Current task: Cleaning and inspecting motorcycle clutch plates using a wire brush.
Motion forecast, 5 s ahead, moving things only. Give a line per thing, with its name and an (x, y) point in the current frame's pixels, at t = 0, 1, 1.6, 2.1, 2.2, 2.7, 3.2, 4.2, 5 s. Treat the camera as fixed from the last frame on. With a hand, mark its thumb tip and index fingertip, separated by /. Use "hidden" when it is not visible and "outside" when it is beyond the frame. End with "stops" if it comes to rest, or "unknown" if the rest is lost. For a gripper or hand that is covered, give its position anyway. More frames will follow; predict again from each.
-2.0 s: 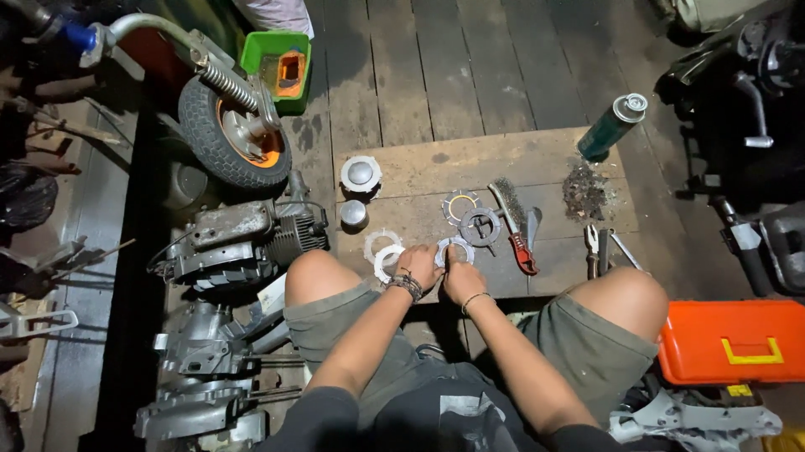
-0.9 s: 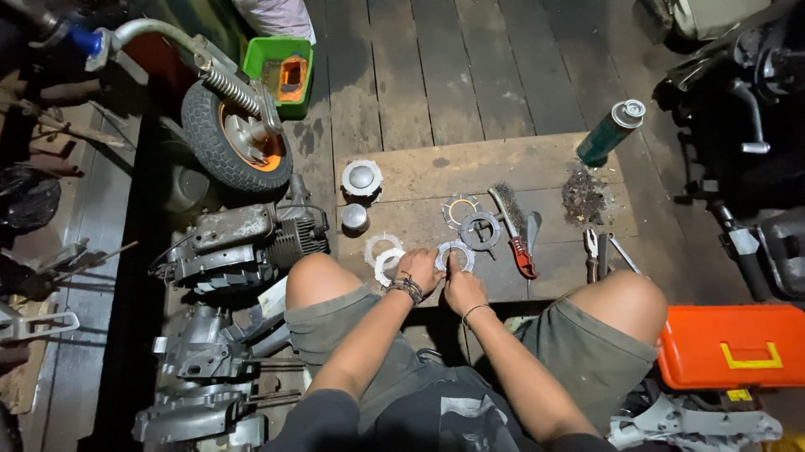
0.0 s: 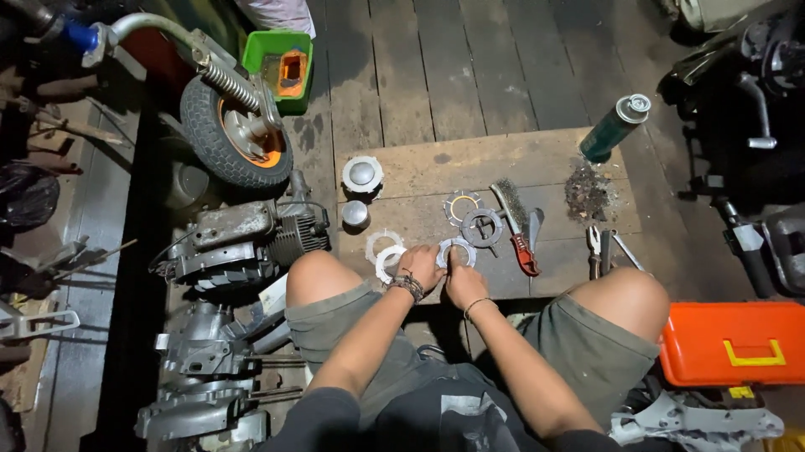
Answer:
left hand: (442, 270)/(435, 253) (445, 263)/(433, 255) (437, 259)/(435, 247) stops
right hand: (452, 276)/(455, 250) (453, 275)/(453, 248) (452, 278)/(453, 251) (450, 282)/(453, 254) (450, 283)/(453, 255) (446, 283)/(446, 257) (446, 282)/(443, 253) (446, 282)/(443, 262) (447, 283)/(444, 255)

